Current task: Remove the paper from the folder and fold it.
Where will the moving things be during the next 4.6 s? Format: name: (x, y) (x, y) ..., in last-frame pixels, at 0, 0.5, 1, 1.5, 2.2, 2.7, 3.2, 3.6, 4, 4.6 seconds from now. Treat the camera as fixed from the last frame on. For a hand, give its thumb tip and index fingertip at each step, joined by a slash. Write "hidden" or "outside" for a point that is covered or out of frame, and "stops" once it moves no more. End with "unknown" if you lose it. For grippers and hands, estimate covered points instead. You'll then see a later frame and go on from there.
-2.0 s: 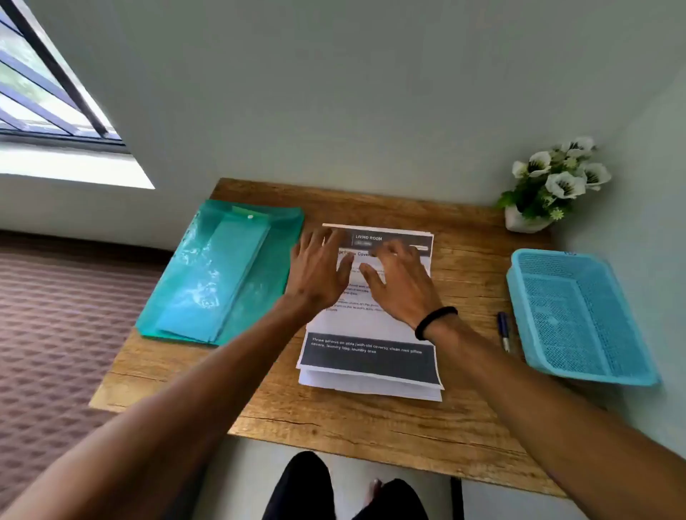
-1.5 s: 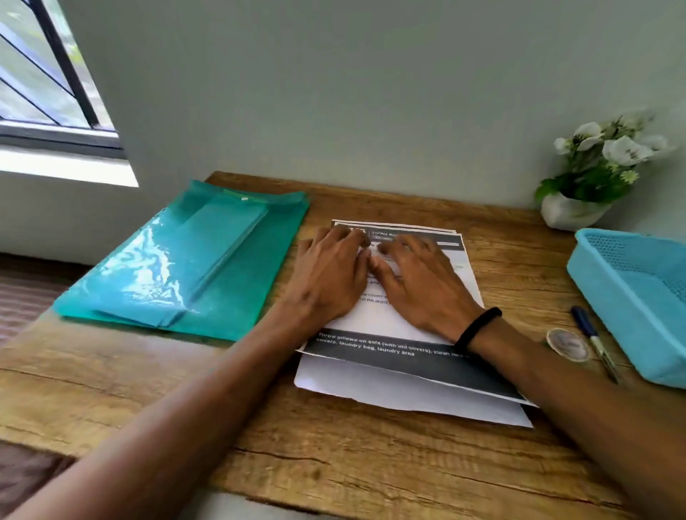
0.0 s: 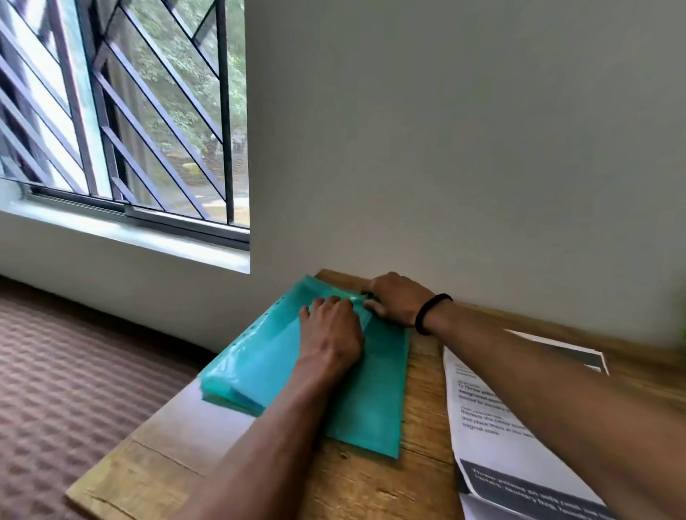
translucent green plastic folder: (316, 370) (307, 406) (313, 396) (308, 399) (297, 429) (309, 420) stops
printed sheet numbered 2659: (534, 426) (534, 426) (534, 426) (534, 426) (534, 426) (534, 426) (543, 425) (549, 416) (551, 402) (541, 427)
white envelope with yellow flap: (287, 359) (287, 359) (302, 397) (300, 399) (344, 351) (351, 323) stops
spare white envelopes with yellow flaps: (313, 367) (313, 367) (306, 401) (305, 402) (350, 355) (355, 327) stops
left hand: (354, 314)/(349, 318) (327, 303)/(325, 301) (321, 282)/(315, 303) (319, 271)/(313, 288) (314, 319)/(301, 326) (376, 284)/(366, 282) (467, 339)/(449, 328) (483, 339)/(465, 319) (477, 327)/(468, 318) (454, 343)/(482, 349)
right hand: (368, 303)/(368, 298) (374, 305)/(375, 302) (351, 307)/(352, 306) (350, 311)/(350, 310) (378, 281)/(373, 272) (469, 301)/(463, 298) (538, 410)/(530, 371) (582, 378)/(618, 328) (623, 371)/(643, 342) (636, 396)/(627, 373)

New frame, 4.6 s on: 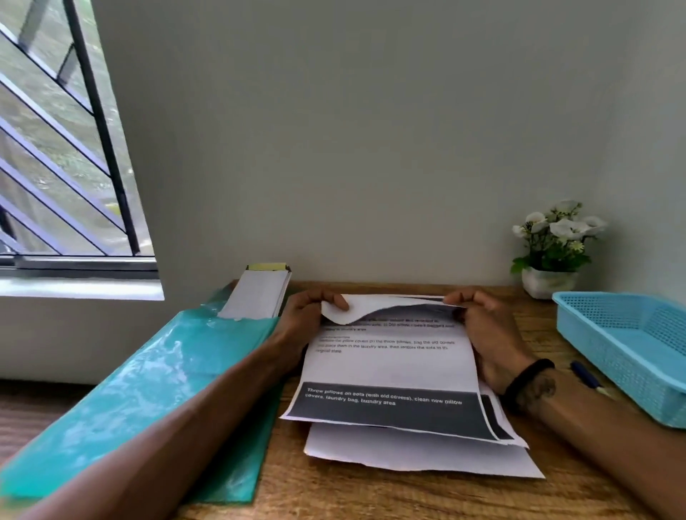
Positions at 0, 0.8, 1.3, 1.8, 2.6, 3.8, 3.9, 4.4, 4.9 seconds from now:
printed sheet numbered 2659: (392, 359) (407, 339) (396, 332) (384, 322) (390, 292) (399, 299) (399, 302) (391, 299) (403, 333)
left hand: (331, 313)/(346, 311) (349, 303)/(347, 293) (339, 299)/(341, 292) (318, 298)/(332, 282) (332, 291)/(338, 281) (373, 296)/(375, 288) (373, 300)/(379, 289) (366, 300)/(369, 294) (360, 314)/(346, 291)
right hand: (459, 319)/(445, 303) (440, 311)/(446, 294) (447, 308)/(440, 295) (439, 283)/(433, 286) (441, 301)/(441, 289) (424, 294)/(426, 289) (418, 306)/(418, 299) (425, 309)/(416, 302) (436, 313)/(432, 298)

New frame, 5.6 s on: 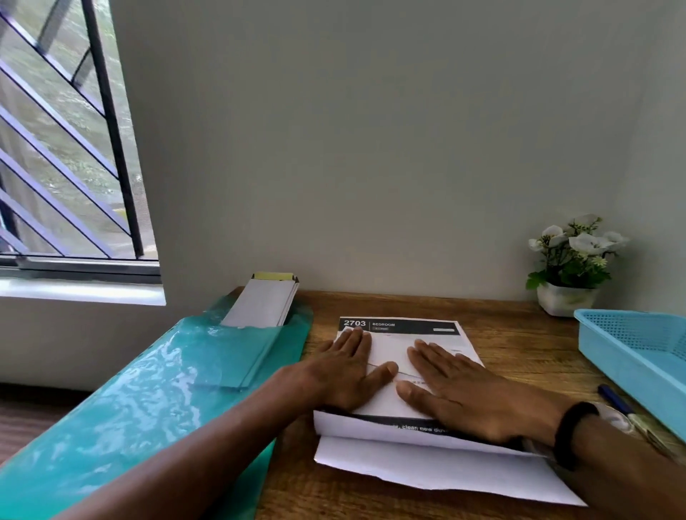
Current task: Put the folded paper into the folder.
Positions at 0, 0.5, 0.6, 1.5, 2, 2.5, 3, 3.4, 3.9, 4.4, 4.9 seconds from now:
white envelope with yellow flap: (252, 327) (252, 327) (252, 327) (256, 304) (280, 255) (278, 288) (317, 294) (312, 298) (346, 305) (341, 307) (298, 282)
left hand: (393, 367)/(373, 331) (272, 299)/(247, 300) (265, 305)/(234, 306) (221, 279)/(218, 290) (224, 277)/(226, 289) (344, 297)/(314, 226) (365, 322)/(360, 245) (363, 330)/(366, 258) (388, 344)/(391, 264) (361, 331)/(373, 265) (309, 307)/(313, 251)
right hand: (402, 387)/(405, 344) (355, 357)/(392, 343) (331, 331)/(353, 321) (274, 252)/(273, 249) (328, 193)/(325, 189) (377, 258)/(364, 263) (419, 303)/(435, 289) (429, 306)/(414, 302) (420, 292)/(401, 294) (417, 280)/(385, 290) (424, 369)/(439, 333)

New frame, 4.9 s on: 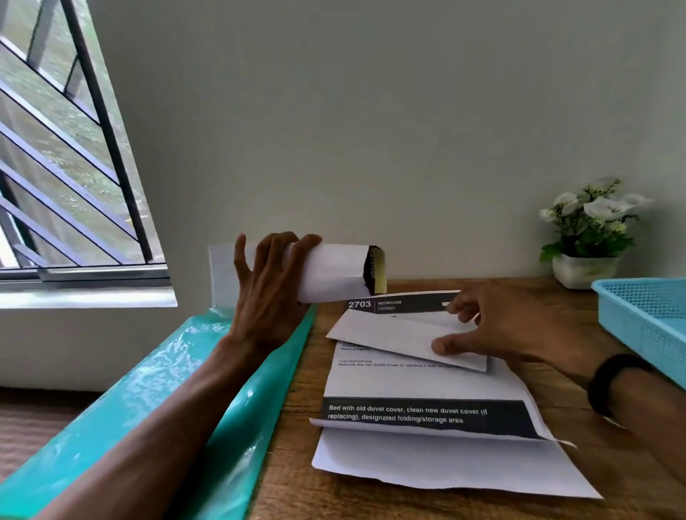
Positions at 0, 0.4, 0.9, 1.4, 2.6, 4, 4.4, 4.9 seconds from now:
printed sheet numbered 2659: (409, 338) (409, 340) (438, 286) (436, 262) (436, 268) (410, 268) (404, 271) (410, 275)
white envelope with yellow flap: (298, 273) (289, 277) (275, 276) (273, 276) (272, 279) (289, 279) (295, 280) (306, 282)
left hand: (311, 298)/(310, 241) (306, 303)/(302, 242) (300, 298)/(287, 240) (305, 301)/(286, 235) (309, 302)/(294, 240) (328, 306)/(317, 238) (328, 308)/(324, 240) (337, 311)/(339, 239)
right hand: (431, 354)/(447, 316) (429, 365)/(437, 318) (472, 278)/(471, 267) (474, 271)/(472, 259) (475, 275)/(470, 259) (470, 280)/(474, 269) (450, 282)/(450, 277) (417, 302)/(419, 284)

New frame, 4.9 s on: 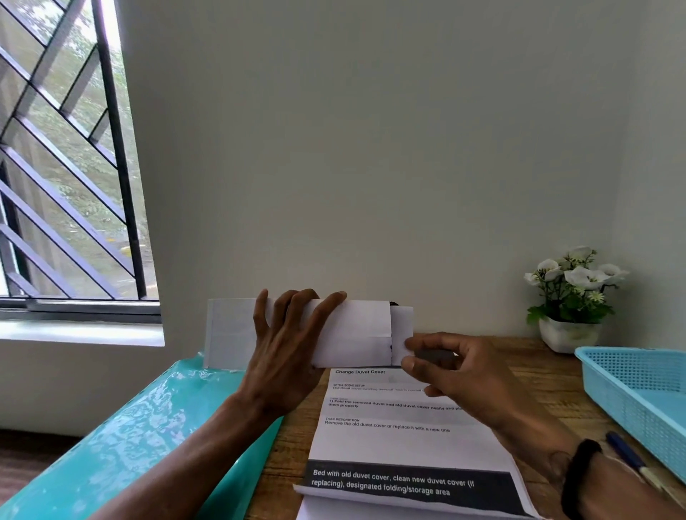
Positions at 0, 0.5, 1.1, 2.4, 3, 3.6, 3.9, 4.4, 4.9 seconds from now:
white envelope with yellow flap: (299, 333) (300, 335) (316, 339) (379, 420) (377, 496) (386, 497) (364, 498) (406, 498) (419, 475)
left hand: (328, 364)/(334, 294) (322, 365)/(332, 295) (341, 370)/(348, 302) (374, 351)/(382, 367) (385, 370)/(384, 369) (389, 337)/(378, 398) (376, 346)/(378, 372) (383, 361)/(387, 364) (387, 391)/(376, 366)
right hand: (407, 362)/(409, 343) (400, 364)/(404, 336) (385, 376)/(384, 347) (444, 354)/(446, 342) (410, 367)/(404, 371) (426, 318)/(400, 344) (412, 345)/(409, 345) (424, 360)/(427, 353) (432, 362)/(442, 354)

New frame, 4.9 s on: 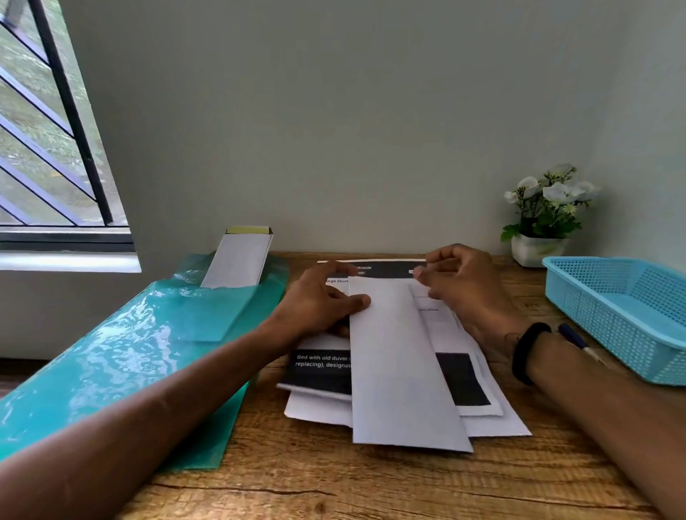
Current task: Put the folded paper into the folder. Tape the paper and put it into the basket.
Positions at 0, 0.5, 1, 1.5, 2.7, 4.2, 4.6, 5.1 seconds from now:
white envelope with yellow flap: (397, 356) (389, 346) stops
small roll of tape: (559, 354) (559, 354) (559, 354) (559, 354) (408, 277) (423, 291) (496, 295) hidden
small piece of clear tape: hidden hidden hidden hidden hidden (394, 271) (380, 280) (406, 309)
left hand: (368, 296)/(358, 276) (360, 291)/(359, 291) (372, 320)/(361, 298) (372, 321)/(363, 297) (406, 280)/(401, 255) (384, 270)/(385, 268) (386, 281)/(386, 256) (412, 309)/(401, 230)
right hand: (411, 271)/(420, 264) (363, 315)/(371, 297) (376, 323)/(377, 295) (408, 417)/(387, 354) (415, 293)/(412, 281) (421, 293)/(429, 296) (493, 298)/(497, 291) (403, 318)/(407, 273)

